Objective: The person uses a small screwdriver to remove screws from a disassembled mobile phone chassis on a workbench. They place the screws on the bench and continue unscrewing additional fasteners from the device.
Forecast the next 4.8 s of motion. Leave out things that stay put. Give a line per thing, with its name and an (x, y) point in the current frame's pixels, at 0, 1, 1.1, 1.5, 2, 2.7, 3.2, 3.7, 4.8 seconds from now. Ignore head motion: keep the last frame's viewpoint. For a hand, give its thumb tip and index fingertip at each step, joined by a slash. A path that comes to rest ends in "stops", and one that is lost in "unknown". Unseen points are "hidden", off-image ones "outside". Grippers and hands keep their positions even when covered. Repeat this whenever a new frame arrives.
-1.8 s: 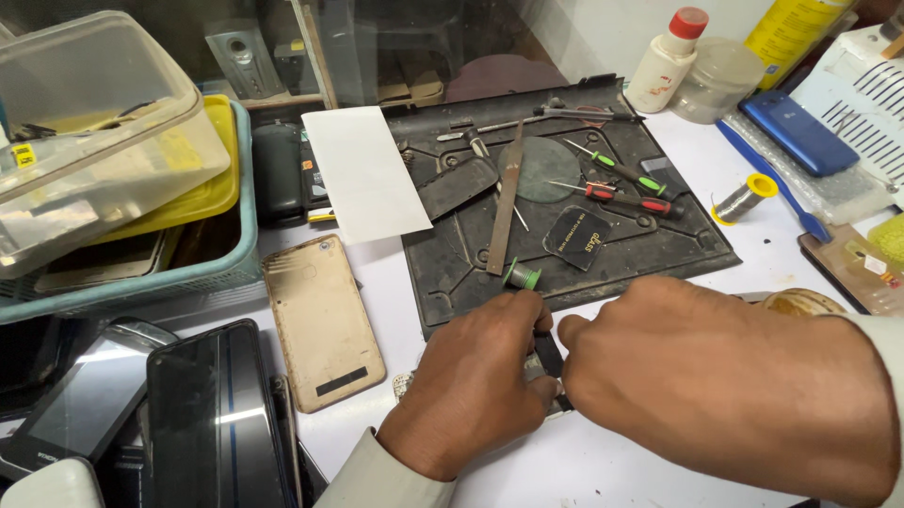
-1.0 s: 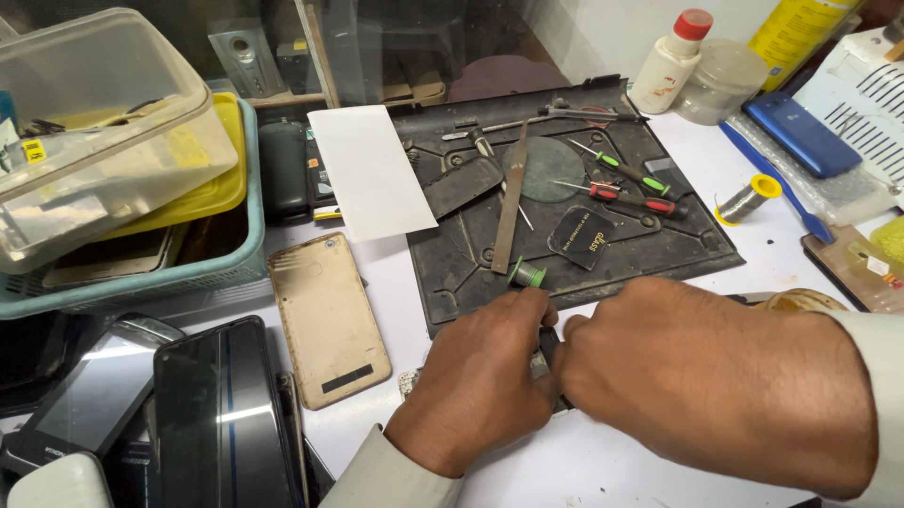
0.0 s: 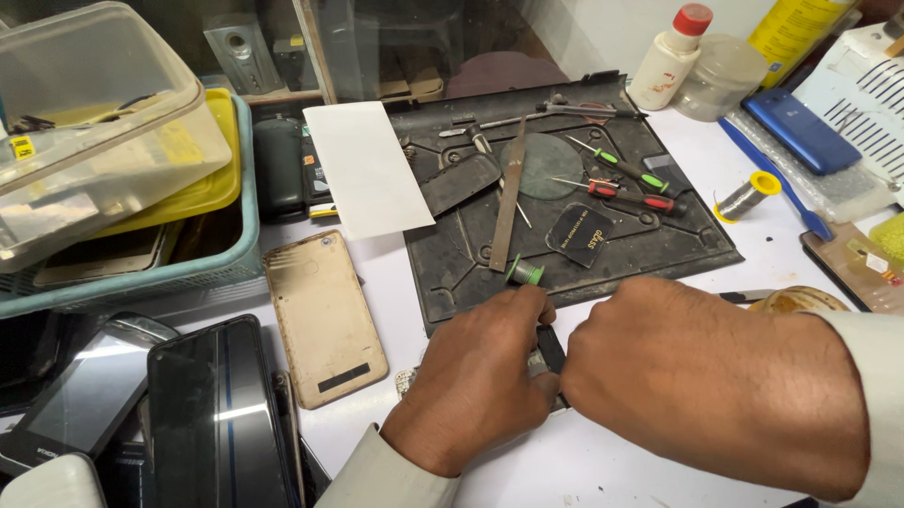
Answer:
purple precision screwdriver: hidden hidden hidden (625, 299) (625, 292) (498, 234) (488, 228) (438, 276) (425, 271)
disassembled phone chassis: (540, 367) (536, 364) (536, 363) (536, 368) (525, 396) (522, 381) (539, 381) (542, 383) (541, 390)
small green wire spool: (525, 272) (525, 272) (525, 272) (525, 272) (525, 272) (514, 255) hidden hidden hidden
left hand: (544, 385)/(542, 327) (553, 367)/(541, 325) (553, 368)/(541, 325) (550, 368)/(536, 316) (506, 350)/(507, 350) (500, 359)/(483, 338) (512, 386)/(495, 371) stops
right hand: (680, 407)/(683, 393) (656, 409)/(663, 399) (651, 407)/(659, 400) (654, 329)/(636, 296) (605, 306)/(600, 285) (504, 269)/(486, 230) (490, 257)/(478, 223) (444, 285)/(439, 280) (429, 284)/(438, 269)

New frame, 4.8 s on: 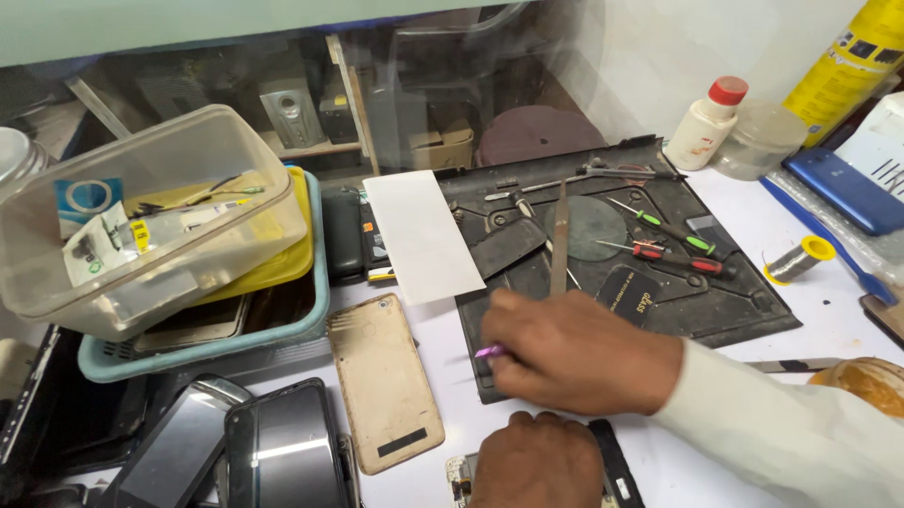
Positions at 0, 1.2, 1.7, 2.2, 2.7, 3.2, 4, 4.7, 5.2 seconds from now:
purple precision screwdriver: (493, 351) (639, 415) (637, 424) (666, 409) (724, 378) (724, 363) (693, 394) (688, 402) (675, 415)
disassembled phone chassis: (605, 471) (599, 477) (598, 487) (600, 488) (596, 498) (605, 498) (610, 487) (614, 494) outside
left hand: (573, 463)/(557, 448) outside/(553, 413) (572, 495)/(545, 407) (573, 501)/(549, 415) (584, 425)/(565, 426) (600, 430)/(591, 425) (606, 431)/(596, 422) (613, 426)/(609, 421) (647, 455)/(633, 425)
right hand: (499, 366)/(505, 349) (622, 436)/(610, 420) (623, 444)/(615, 429) (654, 431)/(638, 397) (721, 401)/(714, 362) (712, 385)/(689, 355) (669, 405)/(663, 400) (634, 419)/(659, 415) (667, 457)/(653, 371)

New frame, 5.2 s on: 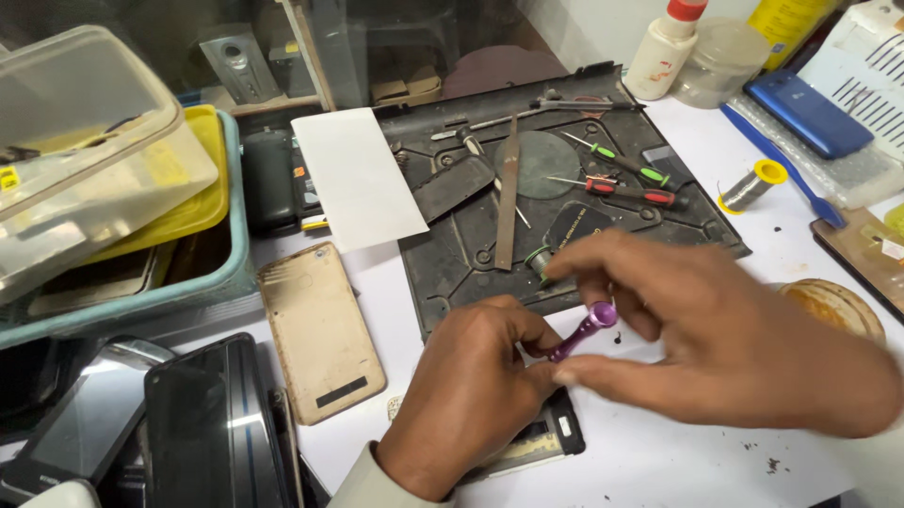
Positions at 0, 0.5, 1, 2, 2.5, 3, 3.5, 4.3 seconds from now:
purple precision screwdriver: (583, 332) (545, 369) hidden hidden hidden hidden hidden hidden
disassembled phone chassis: (528, 437) (508, 441) (502, 449) (506, 435) stops
left hand: (566, 375)/(555, 349) (494, 385)/(502, 371) (491, 383)/(500, 374) (494, 378)/(492, 371) (495, 379)/(493, 370) (498, 375)/(498, 366) stops
right hand: (574, 372)/(565, 291) (557, 359)/(634, 339) (579, 359)/(577, 352) (573, 364)/(575, 355) (574, 365)/(580, 359) (581, 370)/(583, 365) (581, 361)/(581, 359) (576, 369)/(582, 363)

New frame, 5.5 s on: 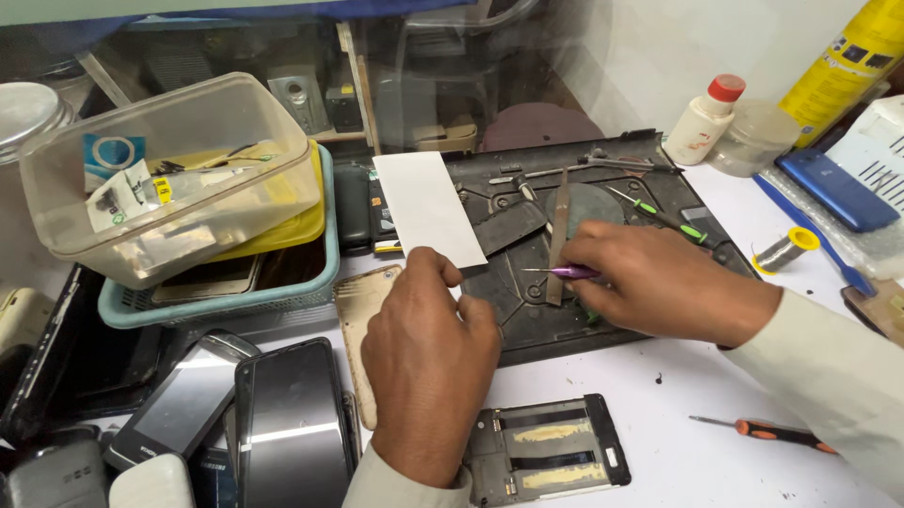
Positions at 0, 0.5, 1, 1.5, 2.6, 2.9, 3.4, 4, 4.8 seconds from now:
purple precision screwdriver: (573, 271) (505, 328) (488, 336) (635, 362) (641, 384) (653, 379) (691, 364) (642, 388) (623, 389)
disassembled phone chassis: (540, 450) (540, 450) (540, 450) (540, 450) (579, 456) (578, 456) (585, 456) stops
left hand: (462, 303)/(445, 276) (433, 315)/(410, 288) (431, 285)/(409, 262) (555, 369)/(536, 353) (576, 433)/(557, 391) (576, 434)/(556, 392) (580, 414)/(584, 384) (569, 401)/(594, 397) (570, 400)/(593, 396)
right hand: (571, 290)/(559, 267) (517, 340)/(511, 327) (495, 348)/(502, 326) (614, 379)/(619, 368) (612, 403)/(605, 388) (619, 391)/(604, 383) (688, 385)/(673, 357) (668, 400)/(653, 388) (668, 393)/(661, 384)

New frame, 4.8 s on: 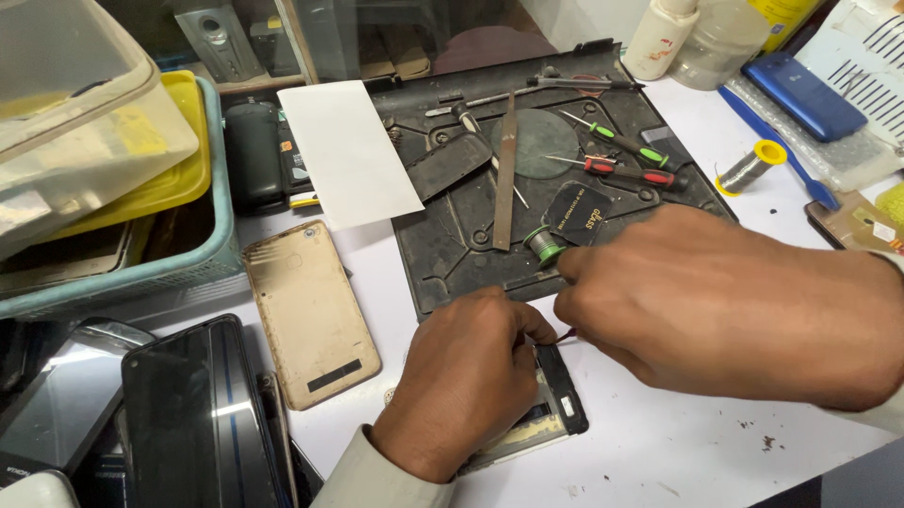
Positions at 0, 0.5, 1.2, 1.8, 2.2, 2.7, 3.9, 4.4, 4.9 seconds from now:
left hand: (516, 351)/(542, 343) (517, 349)/(519, 342) (517, 357)/(511, 343) (517, 349)/(521, 345) (515, 352)/(523, 347) (517, 350)/(523, 348) (515, 356)/(514, 346) stops
right hand: (618, 334)/(610, 325) (603, 324)/(593, 313) (598, 335)/(608, 328) (607, 336)/(607, 335) (601, 333)/(595, 330) (607, 336)/(613, 334) (617, 345)/(619, 341) (612, 354)/(613, 349) (583, 335)/(594, 329)

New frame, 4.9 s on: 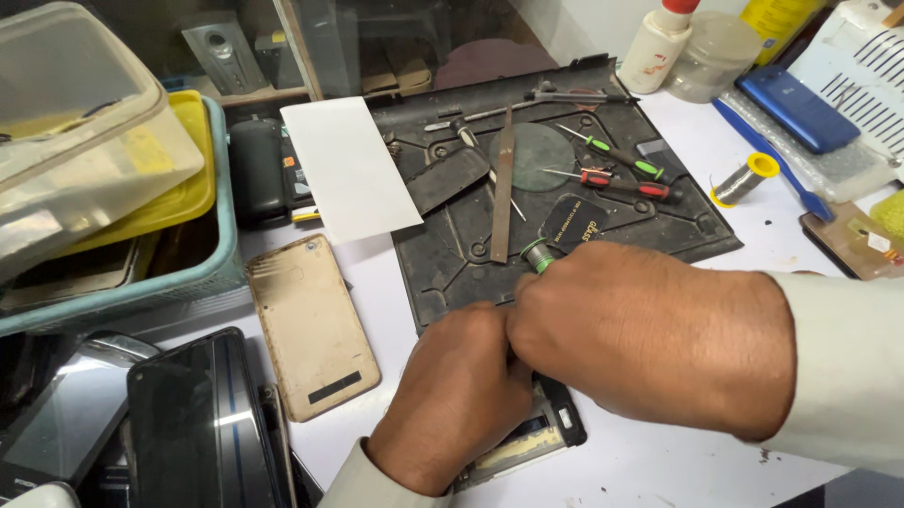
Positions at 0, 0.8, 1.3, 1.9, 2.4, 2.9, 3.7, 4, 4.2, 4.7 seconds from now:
purple precision screwdriver: hidden hidden (599, 361) (558, 382) (627, 369) (623, 358) (634, 386) (635, 393) stops
disassembled phone chassis: (528, 429) (521, 439) (506, 441) (508, 424) (527, 377) (538, 373) (533, 388) (531, 394) stops
left hand: (517, 357)/(513, 357) (511, 361)/(511, 360) (510, 334)/(496, 308) (423, 458)/(413, 371) (429, 410)/(375, 373) (493, 381)/(466, 334) (499, 382)/(463, 331) (497, 374)/(464, 332) (498, 376)/(465, 330) (505, 391)/(459, 333)
right hand: (577, 349)/(588, 343) (593, 362)/(595, 360) (587, 384)/(589, 351) (571, 466)/(540, 357) (588, 444)/(587, 318) (591, 372)/(578, 346) (589, 401)/(583, 378) (590, 405)/(582, 380) stops

